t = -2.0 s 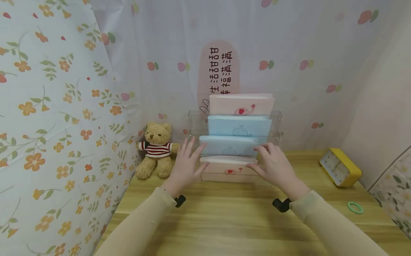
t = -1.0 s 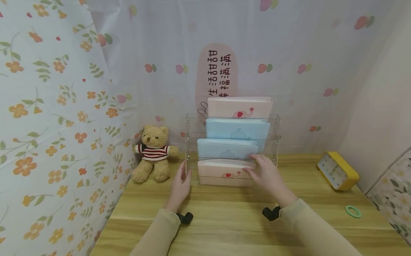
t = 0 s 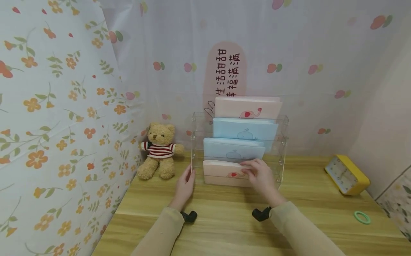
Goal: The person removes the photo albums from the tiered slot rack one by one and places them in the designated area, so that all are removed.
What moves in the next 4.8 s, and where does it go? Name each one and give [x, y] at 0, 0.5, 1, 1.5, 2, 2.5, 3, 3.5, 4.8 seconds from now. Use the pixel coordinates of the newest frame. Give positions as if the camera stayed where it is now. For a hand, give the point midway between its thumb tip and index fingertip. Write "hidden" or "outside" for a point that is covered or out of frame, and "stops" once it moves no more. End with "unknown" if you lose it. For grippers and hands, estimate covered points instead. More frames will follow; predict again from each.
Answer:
pink elephant photo album: [232, 174] [233, 165] [232, 188] [236, 207] [237, 215] [237, 218] [236, 227] stops
right hand: [244, 168] [248, 160] [246, 176] [248, 193] [247, 196] [247, 200] [246, 211] [247, 214] [265, 146]

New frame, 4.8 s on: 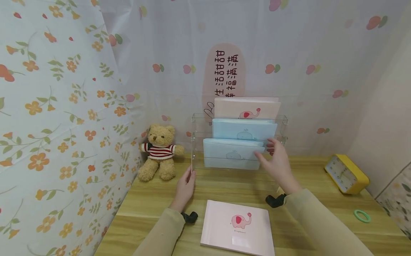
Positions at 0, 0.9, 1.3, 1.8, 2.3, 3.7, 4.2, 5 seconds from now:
pink elephant photo album: [237, 227] [237, 227] [237, 227] [237, 227] [237, 227] [237, 227] [237, 227] [235, 242]
blue whale photo album: [233, 154] [233, 154] [233, 155] [235, 149] [240, 158] [244, 186] [243, 191] [241, 205]
right hand: [264, 147] [246, 147] [246, 148] [251, 144] [258, 151] [260, 177] [258, 179] [255, 190]

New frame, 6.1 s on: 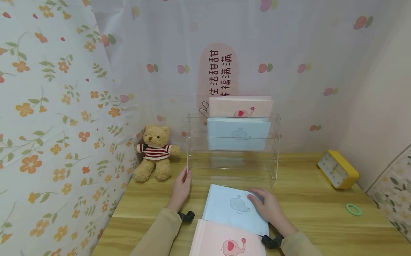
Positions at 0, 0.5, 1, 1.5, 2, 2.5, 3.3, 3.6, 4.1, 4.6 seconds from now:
blue whale photo album: [238, 134] [238, 134] [238, 134] [238, 134] [238, 134] [238, 134] [238, 134] [238, 134] [247, 127] [275, 151]
right hand: [251, 194] [251, 194] [251, 194] [257, 189] [267, 144] [265, 119] [253, 123] [252, 124] [265, 121] [300, 147]

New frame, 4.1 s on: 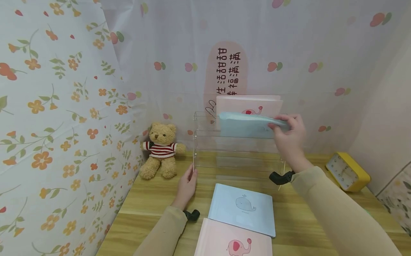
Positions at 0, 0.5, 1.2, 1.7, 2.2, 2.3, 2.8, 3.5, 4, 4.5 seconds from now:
blue whale photo album: [254, 127] [283, 151] [306, 176] [309, 179] [311, 181] [312, 182] [313, 186] [317, 189] [328, 194] [336, 197]
right hand: [274, 121] [309, 148] [334, 177] [338, 182] [342, 185] [342, 185] [344, 190] [348, 194] [361, 201] [371, 204]

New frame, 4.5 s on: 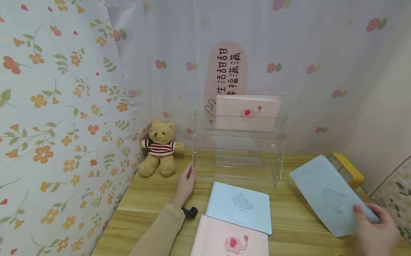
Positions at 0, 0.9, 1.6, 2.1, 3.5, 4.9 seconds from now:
blue whale photo album: [331, 196] [305, 178] [306, 176] [299, 176] [285, 176] [285, 176]
right hand: [365, 203] [332, 174] [320, 174] [315, 184] [318, 187] [284, 114]

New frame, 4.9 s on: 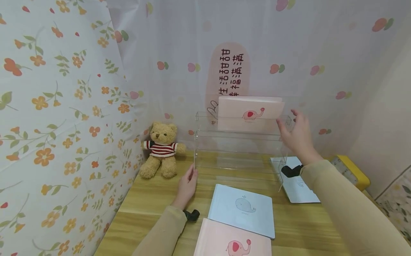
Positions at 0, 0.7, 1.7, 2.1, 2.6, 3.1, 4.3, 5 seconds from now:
pink elephant photo album: [250, 114] [250, 114] [276, 141] [287, 171] [301, 192] [307, 199] [306, 207] [299, 216]
right hand: [287, 115] [266, 105] [303, 135] [312, 168] [324, 186] [330, 193] [320, 191] [304, 197]

